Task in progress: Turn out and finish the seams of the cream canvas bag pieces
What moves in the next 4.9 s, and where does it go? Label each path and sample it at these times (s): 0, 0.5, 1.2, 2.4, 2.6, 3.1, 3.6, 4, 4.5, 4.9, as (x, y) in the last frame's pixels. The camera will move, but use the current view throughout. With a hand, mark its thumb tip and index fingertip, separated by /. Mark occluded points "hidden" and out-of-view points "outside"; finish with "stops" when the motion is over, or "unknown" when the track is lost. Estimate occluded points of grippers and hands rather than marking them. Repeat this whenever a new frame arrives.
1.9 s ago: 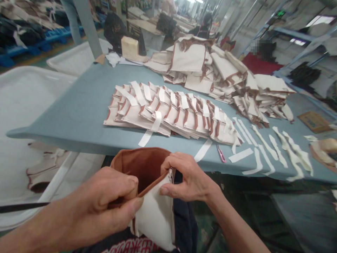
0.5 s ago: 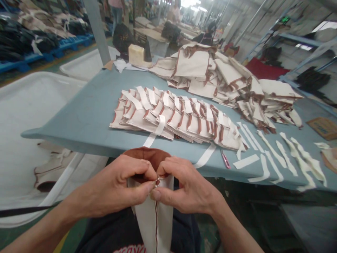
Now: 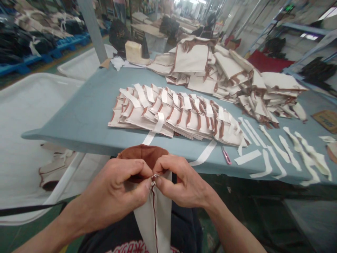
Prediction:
cream canvas bag piece with brown lining: (153, 204) (149, 205) (151, 206) (147, 203) (147, 204) (149, 207) (146, 211) (150, 208) (152, 202) (154, 200)
left hand: (146, 178)/(147, 191) (143, 178)/(138, 191) (142, 178)/(137, 185) (136, 178)/(139, 184) (132, 175)/(145, 181) (143, 179)/(140, 191) (152, 187)/(129, 199) (149, 182)/(132, 195) (144, 178)/(138, 185) (142, 165)/(139, 177)
right hand: (158, 180)/(161, 186) (152, 179)/(158, 187) (153, 176)/(157, 184) (148, 180)/(151, 181) (149, 181)/(151, 184) (152, 181)/(149, 189) (139, 198)/(156, 196) (149, 185)/(162, 187) (164, 164)/(171, 169) (165, 159)/(172, 165)

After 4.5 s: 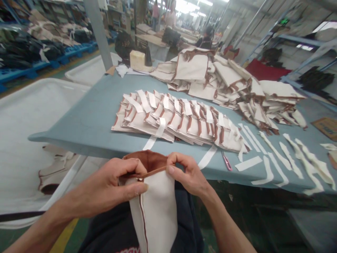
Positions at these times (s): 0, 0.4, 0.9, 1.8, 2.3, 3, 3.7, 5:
cream canvas bag piece with brown lining: (154, 205) (156, 203) (150, 196) (138, 182) (135, 187) (131, 193) (137, 192) (136, 188)
left hand: (146, 181)/(141, 188) (145, 169)/(141, 180) (144, 165)/(138, 182) (132, 161)/(122, 180) (132, 163)/(122, 180) (123, 178)/(117, 189) (130, 176)/(122, 187) (129, 172)/(122, 184)
right hand: (166, 167)/(173, 174) (167, 163)/(174, 170) (158, 160)/(165, 166) (159, 122)/(160, 135) (159, 133)/(160, 137) (158, 125)/(158, 128) (159, 123)/(163, 124) (163, 132)/(162, 137)

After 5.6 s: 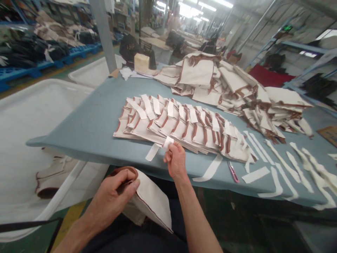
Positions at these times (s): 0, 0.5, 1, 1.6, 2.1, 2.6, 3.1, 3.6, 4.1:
cream canvas bag piece with brown lining: (145, 200) (153, 199) (157, 207) (143, 203) (130, 197) (131, 196) (134, 192) (139, 207) (155, 219)
white fabric strip: (162, 146) (169, 189) (164, 187) (154, 192) (146, 194) (147, 194) (151, 190) (152, 213) (157, 227)
left hand: (138, 179)/(132, 191) (151, 177)/(148, 186) (159, 186)/(159, 196) (143, 187)/(136, 200) (138, 185)/(142, 197) (140, 178)/(147, 193) (144, 185)/(147, 187) (144, 178)/(142, 185) (157, 193)/(156, 204)
right hand: (170, 142)/(171, 147) (163, 185)/(168, 188) (160, 184)/(162, 185) (149, 189)/(153, 200) (142, 192)/(146, 201) (143, 193)/(149, 201) (144, 186)/(149, 194) outside (160, 199)/(153, 186)

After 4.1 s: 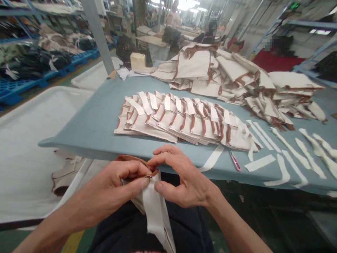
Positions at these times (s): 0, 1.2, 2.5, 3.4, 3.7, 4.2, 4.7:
cream canvas bag piece with brown lining: (150, 200) (157, 206) stops
white fabric strip: (153, 207) (154, 216) (151, 211) (153, 213) stops
left hand: (152, 178)/(152, 189) (152, 185)/(151, 198) (147, 183)/(152, 190) (153, 182)/(151, 193) (154, 183)/(151, 193) (155, 183)/(149, 194) (157, 181)/(151, 192)
right hand: (154, 183)/(147, 172) (162, 187)/(166, 192) (159, 181)/(159, 185) (161, 177)/(160, 181) (164, 176)/(163, 185) (164, 176)/(161, 181) (159, 187)/(159, 180)

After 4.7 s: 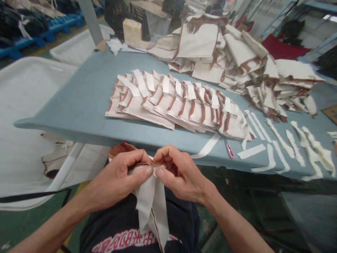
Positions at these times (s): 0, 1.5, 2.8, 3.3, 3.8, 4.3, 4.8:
left hand: (152, 167)/(145, 177) (136, 163)/(138, 171) (134, 167)/(138, 175) (134, 164)/(139, 170) (141, 168)/(142, 174) (138, 165)/(139, 170) (148, 159)/(138, 174)
right hand: (154, 172)/(154, 166) (145, 170)/(147, 171) (141, 172)/(145, 173) (141, 168)/(145, 171) (146, 166)/(151, 173) (149, 171)/(148, 172) (150, 171)/(155, 173)

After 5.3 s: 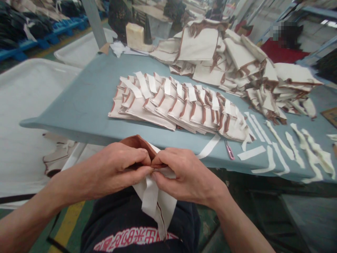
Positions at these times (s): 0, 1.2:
cream canvas bag piece with brown lining: (155, 186) (169, 205)
white fabric strip: (151, 195) (163, 205)
left hand: (148, 166)/(143, 178) (157, 170)/(138, 181)
right hand: (156, 172)/(155, 174) (157, 152)/(159, 170)

